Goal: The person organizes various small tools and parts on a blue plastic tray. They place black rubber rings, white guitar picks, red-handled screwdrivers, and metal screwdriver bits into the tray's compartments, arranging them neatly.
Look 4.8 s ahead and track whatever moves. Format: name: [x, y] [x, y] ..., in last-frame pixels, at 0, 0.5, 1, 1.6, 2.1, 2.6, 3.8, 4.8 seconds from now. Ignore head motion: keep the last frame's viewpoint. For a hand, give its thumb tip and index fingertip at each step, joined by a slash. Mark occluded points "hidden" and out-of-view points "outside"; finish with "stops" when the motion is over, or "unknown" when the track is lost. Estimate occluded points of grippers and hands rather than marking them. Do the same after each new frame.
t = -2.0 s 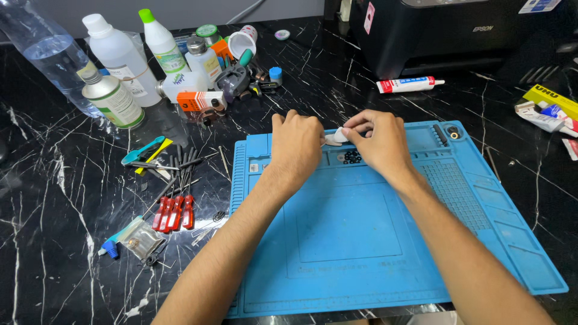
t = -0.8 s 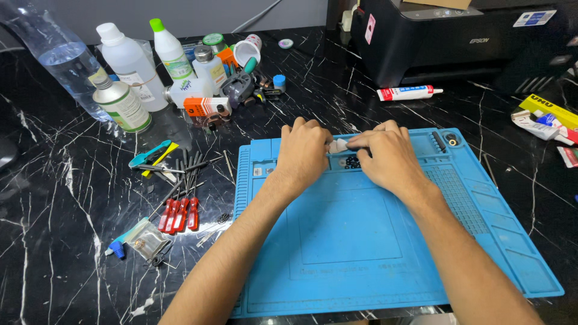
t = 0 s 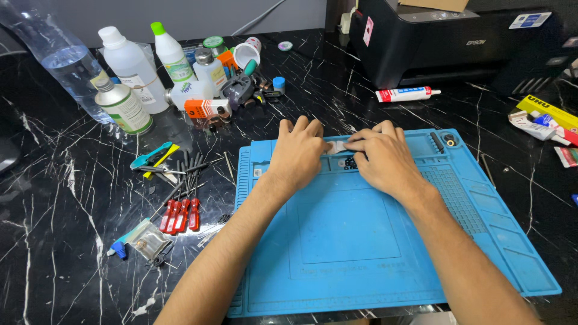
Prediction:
white guitar pick: hidden hidden [328, 147] hidden hidden [315, 153] stops
left hand: [319, 156]/[326, 155] [316, 161]/[333, 154] [310, 162]/[324, 154] [307, 163]/[319, 161] [266, 173]/[278, 152] [140, 195]/[150, 182] [264, 170]/[264, 172] [270, 168]/[268, 172]
right hand: [359, 159]/[349, 158] [383, 138]/[364, 141] [368, 155]/[347, 157] [358, 159]/[338, 158] [329, 165]/[317, 157] [242, 206]/[230, 198] [293, 153]/[286, 147] [286, 161]/[281, 156]

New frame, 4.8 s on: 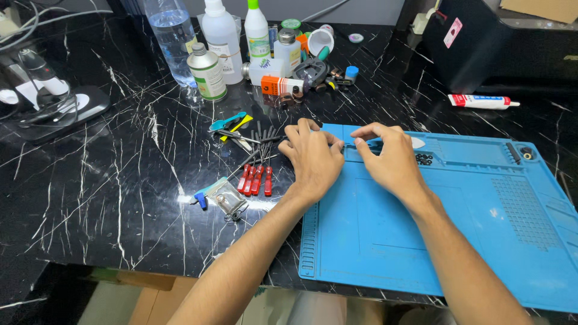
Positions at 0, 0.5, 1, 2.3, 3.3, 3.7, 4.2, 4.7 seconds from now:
bunch of small metal parts: [234, 217] [234, 217] hidden hidden [250, 218] [250, 218] [246, 213] [249, 217]
left hand: [338, 151]/[335, 155] [325, 147]/[322, 142] [259, 160]/[262, 153] [263, 204]/[276, 192] [251, 233]/[252, 227] [244, 229]/[252, 226] [243, 226]/[247, 222] [245, 229]/[250, 225]
right hand: [359, 146]/[354, 141] [360, 150]/[348, 145] [357, 158]/[342, 154] [300, 185]/[300, 186] [299, 218]/[297, 208] [281, 233]/[277, 215] [265, 257]/[269, 236] [267, 251]/[273, 244]

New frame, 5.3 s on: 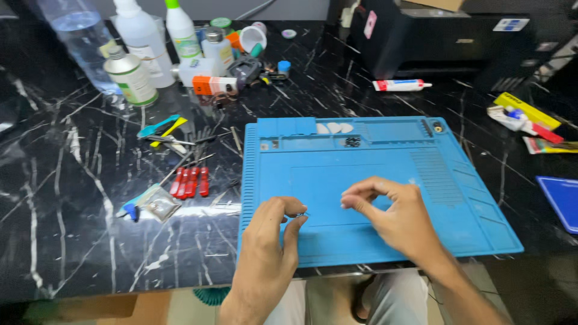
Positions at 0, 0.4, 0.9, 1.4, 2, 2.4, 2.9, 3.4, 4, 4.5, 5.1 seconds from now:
bunch of small metal parts: [301, 214] [346, 178] [320, 161] [319, 154] [297, 148] [272, 140] [273, 140] [292, 150] [311, 154] [340, 141] [341, 139]
black rubber ring: [343, 200] [434, 129] [356, 145] [371, 124] [425, 123] [420, 122] [409, 125] [340, 142] [351, 141] stops
left hand: [298, 223]/[302, 219] [347, 186]/[355, 182] [324, 173]/[328, 162] [325, 164]/[327, 156] [299, 156]/[310, 148] [273, 149]/[282, 134] [277, 151]/[283, 134] [296, 157]/[304, 145] [314, 162]/[324, 148] [343, 150]/[345, 127] [338, 145]/[346, 131]
right hand: [345, 203]/[346, 202] [432, 140]/[434, 133] [358, 158]/[354, 147] [376, 133]/[373, 125] [427, 131]/[426, 121] [426, 132]/[422, 123] [416, 133]/[412, 128] [342, 152]/[340, 147] [364, 146]/[360, 143] [353, 146]/[346, 139] [354, 148]/[355, 145]

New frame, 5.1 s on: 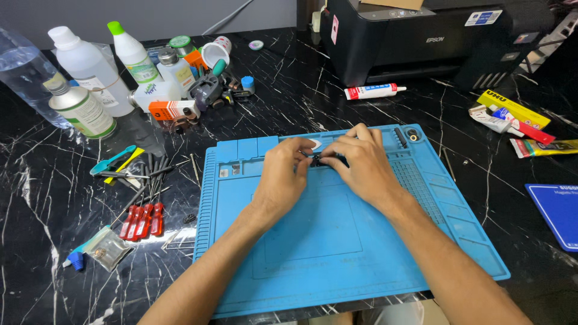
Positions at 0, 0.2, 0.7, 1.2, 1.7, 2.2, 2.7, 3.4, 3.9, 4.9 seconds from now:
thin metal bits: [180, 241] [180, 241] [180, 241] [180, 241] [187, 240] [192, 240] [179, 240] [144, 266] [312, 226] [423, 156]
left hand: [306, 165]/[314, 149] [313, 164]/[319, 149] [310, 167]/[311, 164] [305, 170]/[304, 164] [205, 223]/[209, 208] [190, 246]/[186, 245] [170, 241]/[173, 247] [133, 275]/[143, 278] [300, 232]/[301, 234] [424, 152]/[420, 151]
right hand: [324, 165]/[325, 163] [326, 166]/[325, 164] [330, 166]/[323, 167] [333, 169]/[325, 170] [259, 227]/[244, 215] [223, 258]/[215, 251] [173, 317]/[179, 301] [189, 290]/[198, 291] [387, 199]/[388, 203] [443, 150]/[441, 147]

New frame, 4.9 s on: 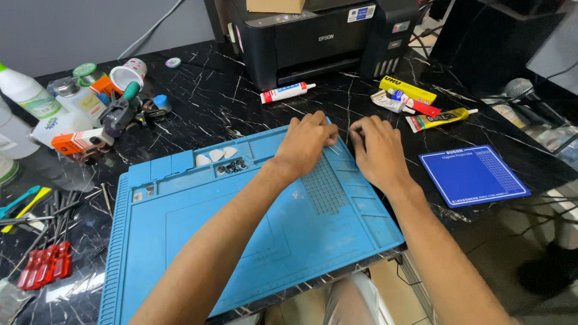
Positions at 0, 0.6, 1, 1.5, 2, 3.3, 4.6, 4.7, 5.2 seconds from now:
thin metal bit: hidden hidden hidden [104, 284] [104, 284] [81, 290] [330, 152] [333, 157] [333, 157]
left hand: [337, 144]/[335, 143] [302, 163]/[298, 149] [169, 230]/[165, 209] [74, 279]/[79, 263] [86, 291]/[81, 288] [98, 289]/[91, 296] [263, 241]/[255, 222] [262, 242]/[255, 224] [191, 255]/[200, 244]
right hand: [354, 139]/[353, 136] [342, 141]/[332, 137] [237, 207]/[206, 213] [126, 262]/[126, 248] [137, 241]/[132, 237] [93, 301]/[87, 289] [334, 151]/[337, 148] [336, 149]/[337, 144] [241, 198]/[240, 190]

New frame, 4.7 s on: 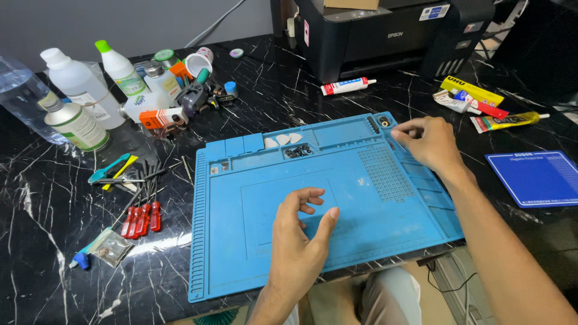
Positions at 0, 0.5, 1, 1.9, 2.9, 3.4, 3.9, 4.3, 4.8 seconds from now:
red-handled screwdrivers: [142, 219] [142, 219] [142, 219] [168, 218] [194, 204] [243, 205] [228, 209] [226, 213] [273, 211]
black metal screwdrivers: [151, 179] [151, 179] [151, 179] [151, 179] [151, 179] [151, 179] [158, 187] [164, 198] [186, 201]
left hand: [335, 214]/[325, 199] [268, 220]/[277, 211] [120, 233]/[108, 217] [175, 231]/[163, 221] [191, 233]/[167, 207] [131, 225]/[165, 176] [153, 200]/[176, 184] [168, 205]/[170, 198] [176, 211]/[178, 202]
right hand: [395, 140]/[395, 136] [315, 174]/[312, 168] [183, 232]/[166, 220] [170, 225]/[177, 211] [181, 197]/[183, 210] [233, 184]/[229, 199] [213, 190]/[212, 203] [209, 195]/[208, 207] [249, 184]/[258, 204]

